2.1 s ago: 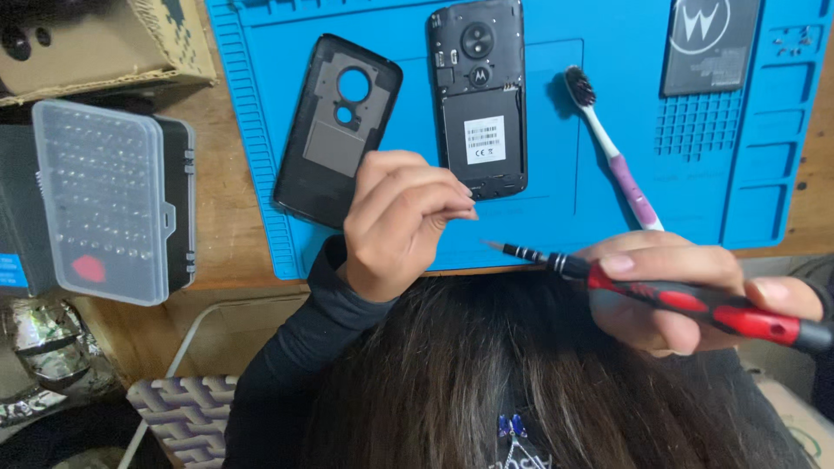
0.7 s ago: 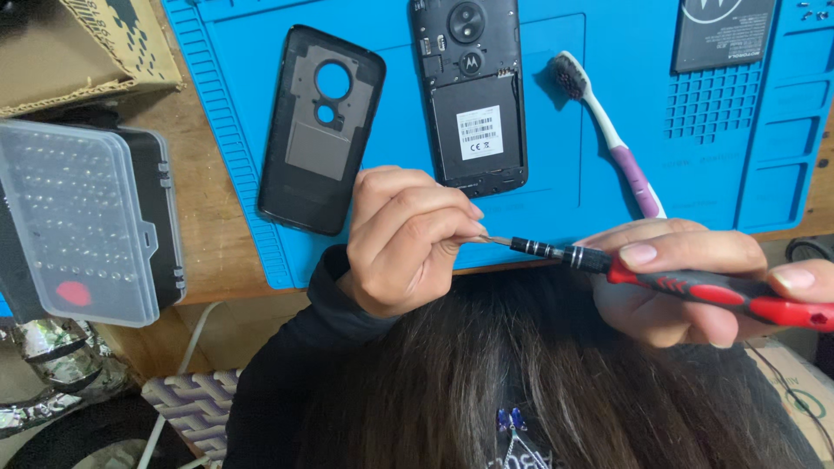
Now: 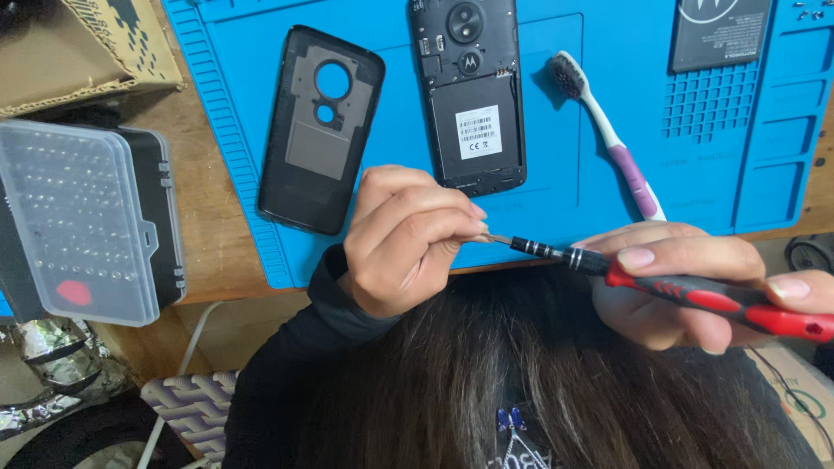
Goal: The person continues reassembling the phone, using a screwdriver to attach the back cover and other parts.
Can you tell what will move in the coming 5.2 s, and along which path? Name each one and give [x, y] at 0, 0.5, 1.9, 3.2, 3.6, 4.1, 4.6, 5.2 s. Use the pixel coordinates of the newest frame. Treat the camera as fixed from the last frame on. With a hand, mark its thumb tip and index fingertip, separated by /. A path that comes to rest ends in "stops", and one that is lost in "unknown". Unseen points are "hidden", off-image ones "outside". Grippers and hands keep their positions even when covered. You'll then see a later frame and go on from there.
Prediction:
red and black precision screwdriver: [678, 287] [676, 283] [685, 283] [520, 280] [510, 274] [522, 272] hidden hidden
left hand: [487, 230]/[483, 222] [490, 228]/[488, 222] [495, 230]/[488, 227] [344, 275]/[339, 264] [349, 277]/[338, 264] [340, 257]/[353, 244] [423, 316]/[468, 289] [417, 335]/[513, 294]
right hand: [722, 345]/[664, 262] [732, 343]/[668, 262] [739, 341]/[669, 259] [501, 297]/[535, 267] [493, 298]/[525, 259] [489, 292]/[509, 252] [497, 233]/[512, 204] [511, 204]/[531, 227]

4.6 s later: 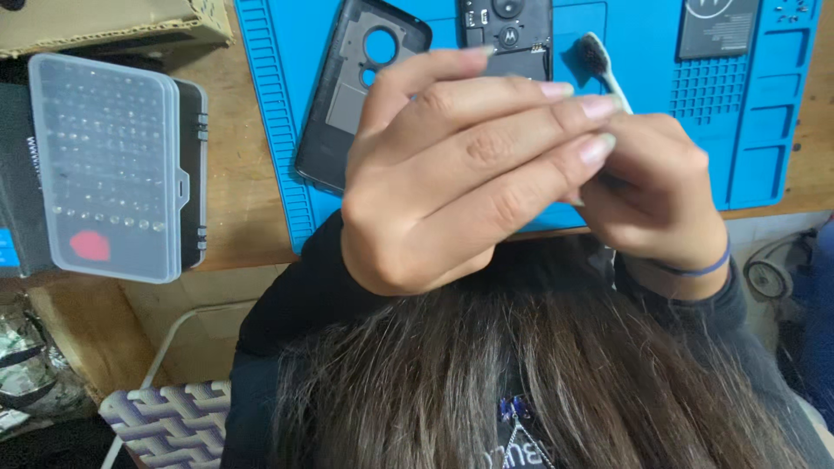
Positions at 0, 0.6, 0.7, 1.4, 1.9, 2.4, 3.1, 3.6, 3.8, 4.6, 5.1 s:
red and black precision screwdriver: hidden hidden hidden hidden hidden [550, 257] [530, 249] [531, 245] [531, 248] [516, 196] [522, 200]
left hand: [564, 165]/[603, 143] [560, 181]/[632, 159] [573, 189]/[648, 167] [575, 184]/[639, 165] [583, 186]/[640, 168] [613, 385]/[622, 363] [546, 347]/[586, 337] [541, 333]/[592, 337] [542, 341]/[591, 341] [566, 314]/[582, 326] [548, 302]/[589, 316]
right hand: [561, 165]/[574, 140] [562, 152]/[580, 173] [577, 153]/[591, 178] [572, 154]/[581, 168] [580, 153]/[580, 172] [532, 215]/[507, 189] [504, 209]/[501, 190] [500, 208]/[499, 190] [502, 212]/[497, 192] [572, 264]/[520, 249] [556, 258]/[512, 238]

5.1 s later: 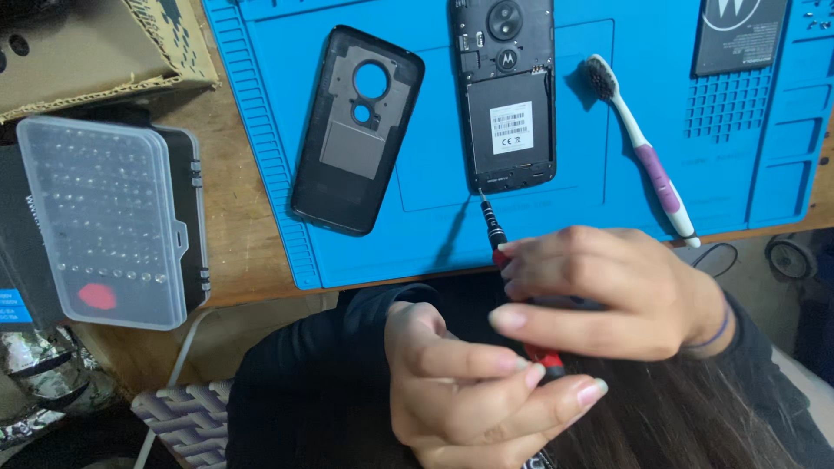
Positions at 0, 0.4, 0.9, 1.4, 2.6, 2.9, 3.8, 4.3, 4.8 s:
red and black precision screwdriver: [511, 271] [523, 247] hidden hidden hidden hidden hidden hidden outside
white and purple toothbrush: [641, 146] [641, 146] [641, 146] [641, 146] [641, 146] [641, 146] [641, 146] [685, 169] [694, 171]
left hand: [533, 403]/[581, 401] [557, 299]/[596, 306] [525, 287]/[615, 285] [565, 314]/[625, 284] [499, 249]/[586, 260] [506, 245]/[594, 266] [525, 291]/[601, 286] [517, 272]/[588, 263] unknown
right hand: [548, 332]/[501, 309] [519, 256]/[528, 232] [524, 241]/[516, 217] [527, 227]/[552, 239] [518, 215]/[512, 198] [542, 215]/[545, 220] [509, 257]/[518, 226] [486, 217]/[529, 203] outside/[747, 4]

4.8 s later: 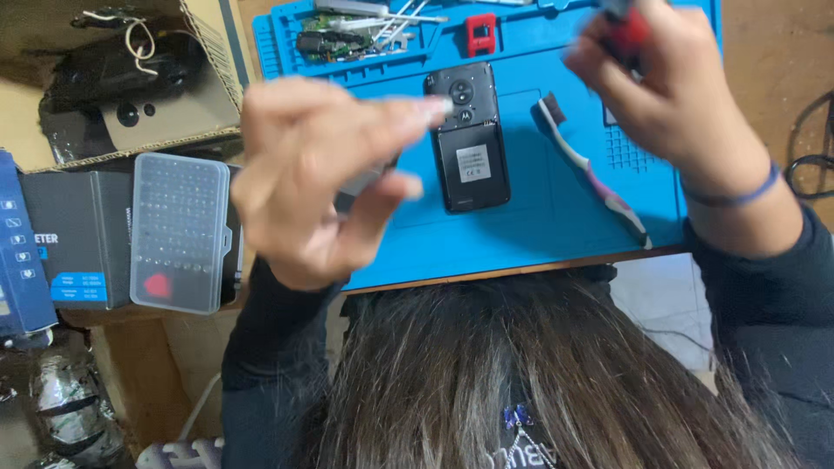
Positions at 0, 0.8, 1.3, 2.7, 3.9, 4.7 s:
red and black precision screwdriver: [625, 31] [525, 10] [525, 34] [522, 63] hidden [668, 172]
red magnetizer block: [481, 35] [483, 33] [489, 97] [485, 128] [503, 20] [503, 20]
left hand: [420, 184]/[422, 119] [435, 59]/[445, 50] [458, 77]/[465, 65] [474, 110]/[479, 115] [447, 67]/[453, 85] [477, 124]/[484, 126]
right hand: [574, 57]/[587, 65] [496, 34]/[494, 22] [501, 74]/[494, 82] [492, 108]/[489, 113] unknown

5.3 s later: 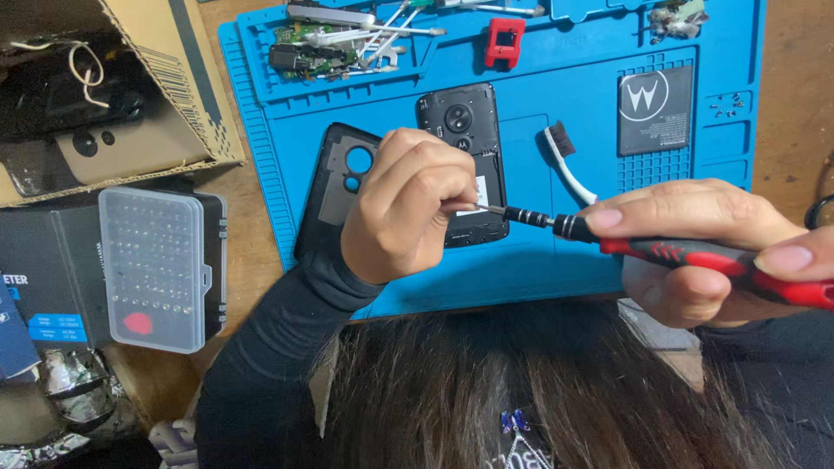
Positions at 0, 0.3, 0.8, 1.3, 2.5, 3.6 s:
red and black precision screwdriver: [671, 253] [673, 251] [684, 234] [639, 220] [508, 283] hidden
left hand: [463, 179]/[471, 195] [462, 179]/[471, 195] [486, 198]/[481, 190] [419, 167]/[421, 156] [418, 261]/[415, 287] [472, 304]/[483, 281]
right hand: [680, 274]/[610, 219] [689, 280]/[614, 217] [732, 271]/[786, 218] [678, 232]/[710, 203] [494, 319]/[525, 288] [501, 255]/[526, 247]

